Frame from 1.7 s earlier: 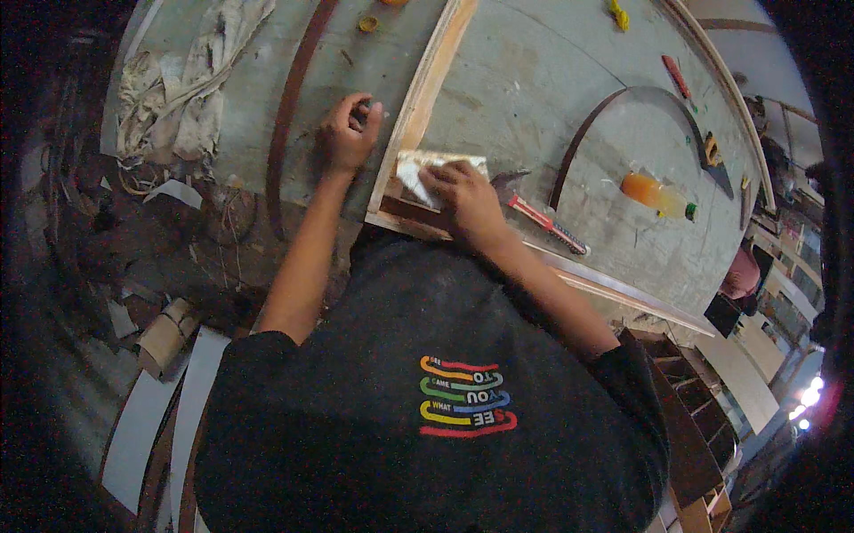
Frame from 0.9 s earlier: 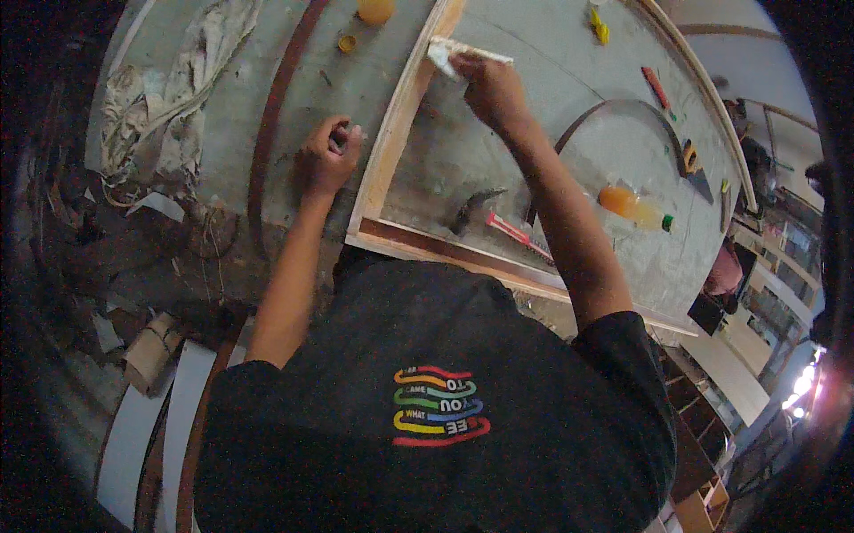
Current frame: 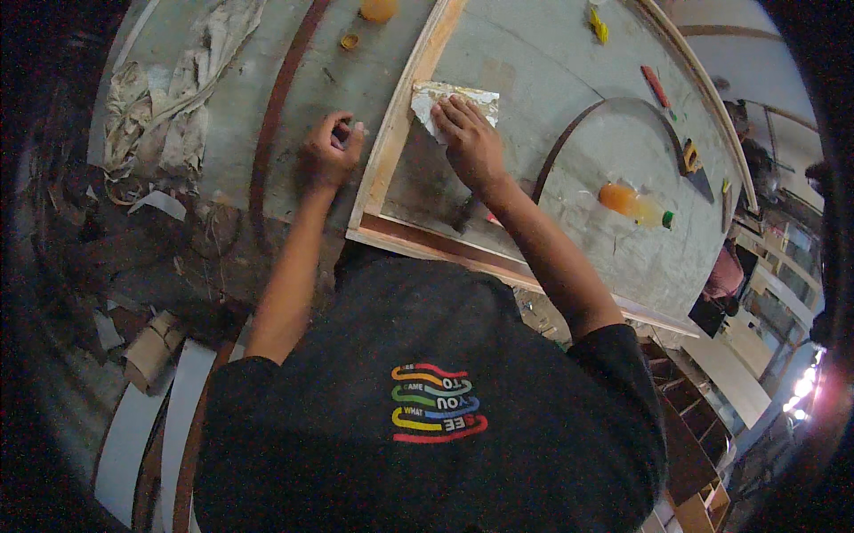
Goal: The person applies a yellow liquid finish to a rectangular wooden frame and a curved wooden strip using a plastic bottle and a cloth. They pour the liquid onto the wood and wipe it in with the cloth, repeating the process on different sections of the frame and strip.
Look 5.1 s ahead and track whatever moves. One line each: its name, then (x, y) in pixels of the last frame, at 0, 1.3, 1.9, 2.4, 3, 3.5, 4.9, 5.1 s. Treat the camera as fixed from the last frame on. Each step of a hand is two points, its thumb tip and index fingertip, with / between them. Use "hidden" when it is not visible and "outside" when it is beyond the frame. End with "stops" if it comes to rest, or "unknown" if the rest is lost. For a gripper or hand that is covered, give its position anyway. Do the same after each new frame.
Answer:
flat white laminate scraper: (451, 107) (402, 216) (399, 221) outside outside outside (476, 52) (476, 52)
left hand: (361, 127)/(349, 117) (360, 124)/(349, 113) (359, 126)/(348, 117) (352, 142)/(344, 131) (351, 150)/(342, 135) (354, 143)/(345, 129) (342, 163)/(330, 144) (342, 163)/(331, 145)
right hand: (457, 127)/(438, 103) (406, 241)/(390, 219) (411, 242)/(391, 222) (539, 8)/outside outside (502, 8)/outside (485, 52)/(487, 53) (479, 53)/(481, 54)

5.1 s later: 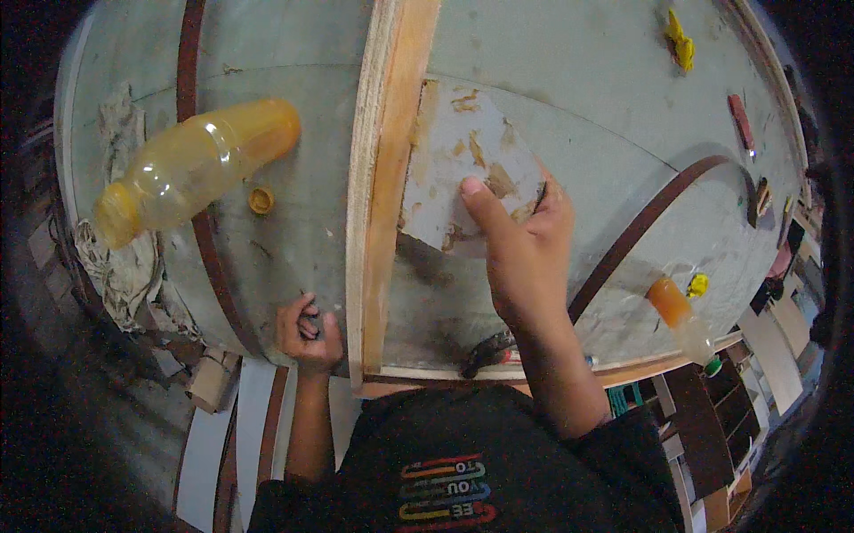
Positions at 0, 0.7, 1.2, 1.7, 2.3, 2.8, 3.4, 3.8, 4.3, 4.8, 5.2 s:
flat white laminate scraper: (467, 165) outside (488, 69) outside outside outside (424, 155) (533, 249) (517, 221) (506, 216) (515, 203)
uncapped plastic bottle of yellow liquid: (200, 163) (200, 163) (200, 163) (200, 163) (200, 163) (200, 163) (200, 163) (200, 163) (230, 125) outside (595, 1)
left hand: (327, 312)/(308, 295) (329, 313)/(310, 299) (332, 304)/(315, 290) (338, 299)/(322, 283) (339, 295)/(323, 280) (340, 290)/(323, 276) (313, 252)/(310, 240) (278, 206)/(224, 195) (306, 71)/(247, 49) outside outside
right hand: (470, 180)/(478, 155) (579, 7)/outside (487, 109)/(438, 63) outside outside outside (464, 180)/(428, 148) (536, 259)/(545, 230) (530, 227)/(557, 211) (516, 218)/(541, 204) (527, 211)/(554, 196)

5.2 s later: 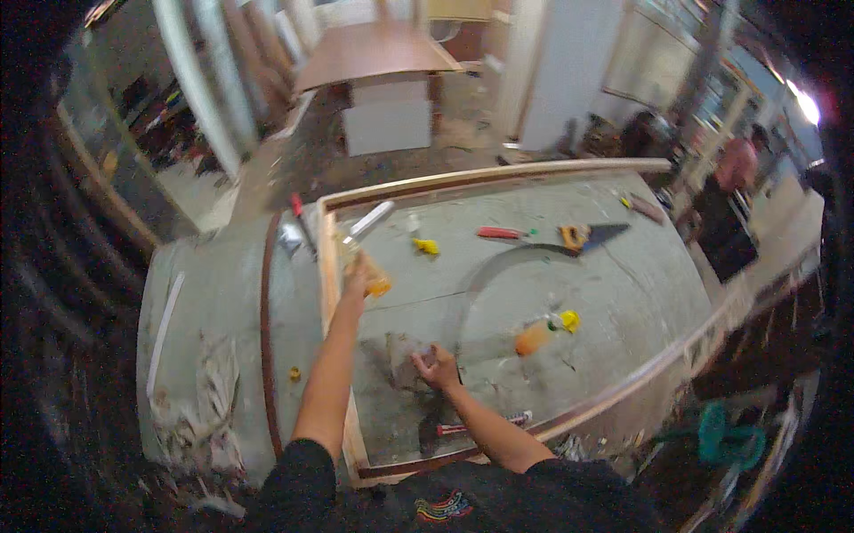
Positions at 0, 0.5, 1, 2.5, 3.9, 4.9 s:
flat white laminate scraper: (408, 360) (423, 370) (425, 373) (430, 365) stops
uncapped plastic bottle of yellow liquid: (366, 268) (361, 214) (356, 213) (352, 210) (352, 213) (354, 204)
left hand: (360, 252)/(365, 259) (357, 204)/(362, 207) (346, 207)/(361, 206) (340, 209)/(355, 200) (341, 213)/(355, 206) (343, 202)/(356, 195)
right hand: (413, 359)/(428, 349) (427, 367)/(441, 358) stops

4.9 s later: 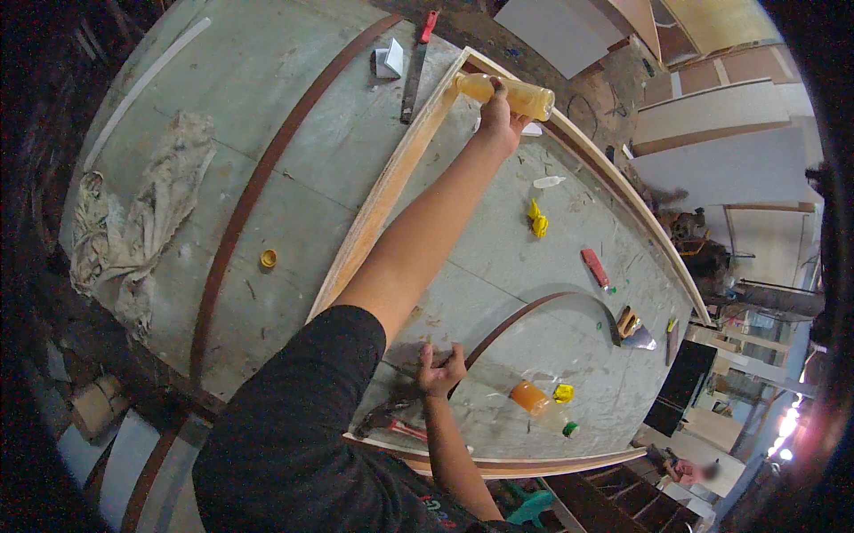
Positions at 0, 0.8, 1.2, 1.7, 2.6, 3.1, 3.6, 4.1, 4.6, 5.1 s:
flat white laminate scraper: (424, 334) (423, 330) (426, 330) (425, 332) (430, 311) (486, 155) (625, 127) (599, 191) (530, 121) (513, 68)
uncapped plastic bottle of yellow liquid: (506, 95) (493, 125) (505, 84) (500, 107) (394, 202) (343, 278) (229, 355) (239, 304) (257, 283) (252, 306)
left hand: (492, 77)/(511, 82) (485, 104)/(490, 111) (490, 68)/(508, 74) (486, 88)/(496, 97) (413, 212)/(384, 190) (344, 315)/(326, 272) (249, 378)/(215, 341) (266, 322)/(226, 290) (279, 299)/(241, 269) (272, 316)/(239, 286)
right hand: (425, 345)/(445, 342) (424, 341)/(444, 338) (425, 342)/(445, 341) (426, 341)/(443, 340) (449, 312)/(465, 311) (504, 176)/(494, 171) (677, 181)/(646, 148) (657, 245)/(635, 196) (562, 138)/(554, 128) (521, 75)/(531, 75)

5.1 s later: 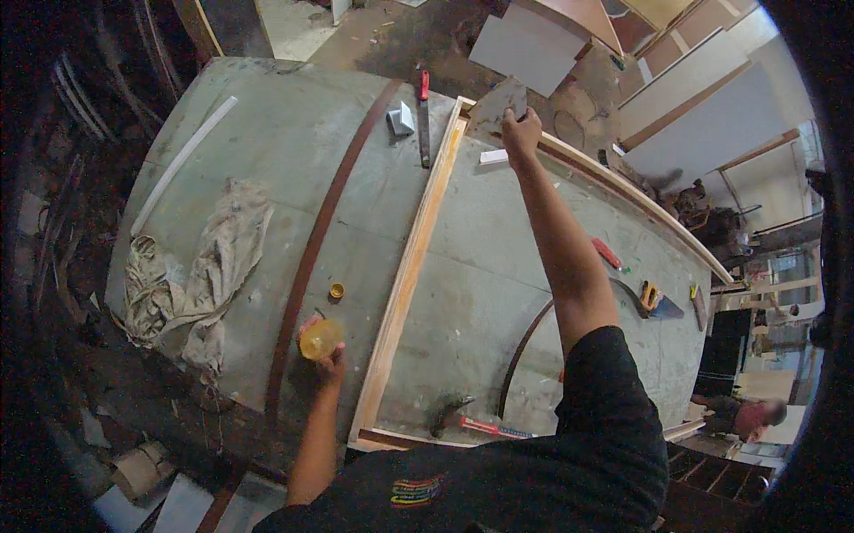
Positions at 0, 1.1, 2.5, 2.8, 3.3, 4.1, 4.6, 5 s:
flat white laminate scraper: (498, 107) (485, 122) (484, 120) (474, 149) (442, 243) (444, 283) (487, 119) (468, 157)
uncapped plastic bottle of yellow liquid: (320, 340) (318, 348) (316, 357) (317, 355) (313, 352) (306, 338) (303, 357) (296, 360)
left hand: (340, 344)/(305, 325) (338, 353)/(302, 330) (338, 359)/(299, 337) (337, 360)/(296, 337) (338, 354)/(304, 332) (323, 344)/(297, 327) (323, 362)/(284, 341) (319, 363)/(276, 340)
right hand: (505, 110)/(513, 108) (499, 132)/(501, 122) (498, 134)/(496, 119) (487, 159)/(486, 151) (469, 260)/(457, 245) (462, 303)/(463, 288) (490, 129)/(503, 123) (473, 162)/(489, 151)

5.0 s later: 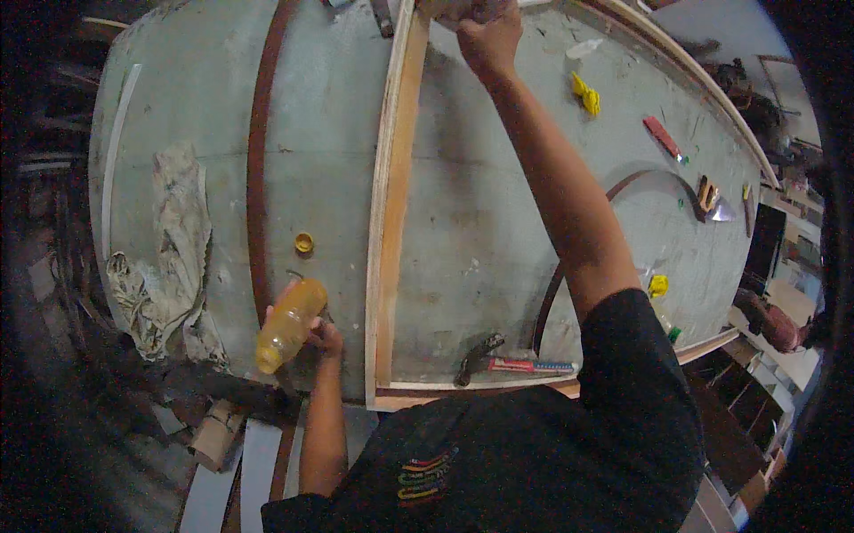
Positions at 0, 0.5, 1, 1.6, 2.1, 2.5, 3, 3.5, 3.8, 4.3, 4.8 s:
flat white laminate scraper: (451, 9) (425, 254) (479, 199) (412, 290) (410, 232) (397, 376) (404, 387) (405, 376) (437, 289) (440, 261) (439, 201)
uncapped plastic bottle of yellow liquid: (291, 324) (278, 310) (281, 266) (275, 261) (276, 256) (275, 251) (280, 257) (282, 255) (272, 269) (253, 339) (267, 351)
left hand: (316, 322)/(266, 306) (306, 302)/(277, 282) (308, 274)/(270, 265) (303, 267)/(260, 256) (305, 265)/(260, 250) (308, 265)/(263, 250) (311, 268)/(264, 253) (307, 263)/(264, 250) (297, 277)/(269, 262) (277, 331)/(255, 315) (292, 349)/(261, 311)
right hand: (461, 14)/outside (440, 284)/(441, 266) (484, 236)/(485, 216) (440, 308)/(422, 292) (444, 258)/(426, 242) (416, 385)/(407, 377) (427, 396)/(411, 385) (426, 378)/(414, 370) (442, 315)/(454, 289) (446, 271)/(468, 236) (445, 214)/(454, 178)

